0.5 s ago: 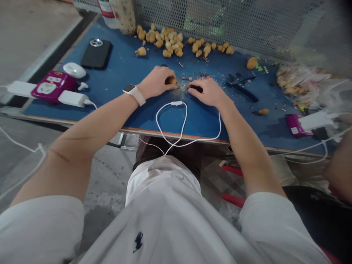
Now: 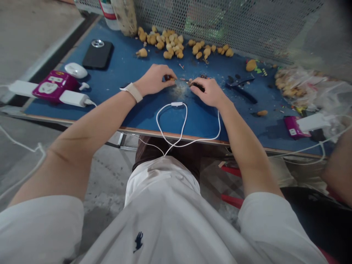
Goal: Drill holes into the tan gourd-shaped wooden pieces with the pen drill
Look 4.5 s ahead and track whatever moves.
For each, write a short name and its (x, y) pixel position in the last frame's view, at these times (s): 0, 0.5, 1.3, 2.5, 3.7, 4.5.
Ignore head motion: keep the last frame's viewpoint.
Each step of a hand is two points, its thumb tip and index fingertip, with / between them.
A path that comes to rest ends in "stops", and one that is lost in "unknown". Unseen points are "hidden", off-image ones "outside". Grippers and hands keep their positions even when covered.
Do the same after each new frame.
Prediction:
left hand: (179, 79)/(177, 81) (180, 87)/(174, 83) (180, 87)/(176, 81) (182, 87)/(176, 86) (177, 89)/(175, 82) (177, 90)/(174, 84)

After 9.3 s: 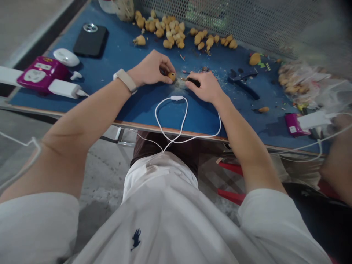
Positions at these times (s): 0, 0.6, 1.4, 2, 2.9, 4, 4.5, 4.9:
right hand: (181, 82)/(180, 83) (180, 80)/(181, 84) (182, 82)/(184, 86) (181, 82)/(185, 86) (181, 84)/(185, 88) (181, 84)/(184, 89) (180, 83)/(184, 89) (183, 83)/(187, 90)

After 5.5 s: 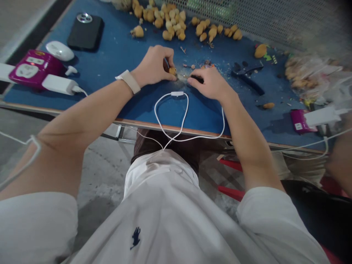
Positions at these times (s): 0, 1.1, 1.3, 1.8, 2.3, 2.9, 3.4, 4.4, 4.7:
right hand: (180, 78)/(186, 85) (183, 74)/(189, 83) (186, 76)/(190, 82) (182, 82)/(181, 80) (181, 83)/(182, 81) (182, 83)/(183, 82) stops

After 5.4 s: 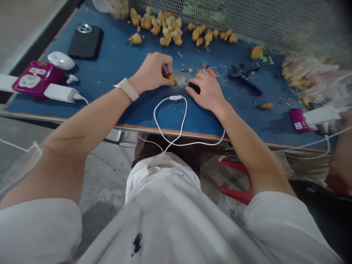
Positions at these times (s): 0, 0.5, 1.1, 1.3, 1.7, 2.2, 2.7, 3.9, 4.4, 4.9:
left hand: (179, 86)/(169, 79) (176, 87)/(168, 79) (172, 83)/(168, 79) (173, 84)/(168, 79) (171, 83)/(165, 80) (170, 84)/(165, 80) (172, 84)/(165, 81) (169, 83)/(165, 80) (170, 83)/(165, 80) (173, 84)/(165, 79)

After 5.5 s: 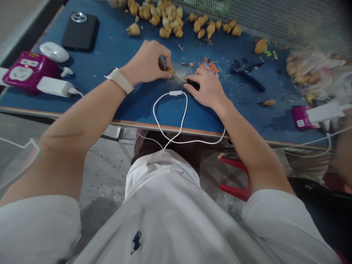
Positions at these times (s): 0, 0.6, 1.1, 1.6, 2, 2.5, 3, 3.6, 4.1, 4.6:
left hand: (173, 78)/(166, 74) (169, 79)/(162, 73) (169, 76)/(163, 74) (168, 77)/(163, 75) (169, 77)/(163, 75) (170, 76)/(163, 75) (170, 76)/(164, 76) (164, 77)/(165, 70) (169, 83)/(170, 74) (169, 83)/(166, 75)
right hand: (179, 83)/(181, 84) (179, 81)/(180, 81) (178, 83)/(182, 85) (178, 83)/(181, 85) (177, 83)/(182, 85) (178, 83)/(182, 85) (178, 83)/(182, 84) (179, 83)/(179, 79) stops

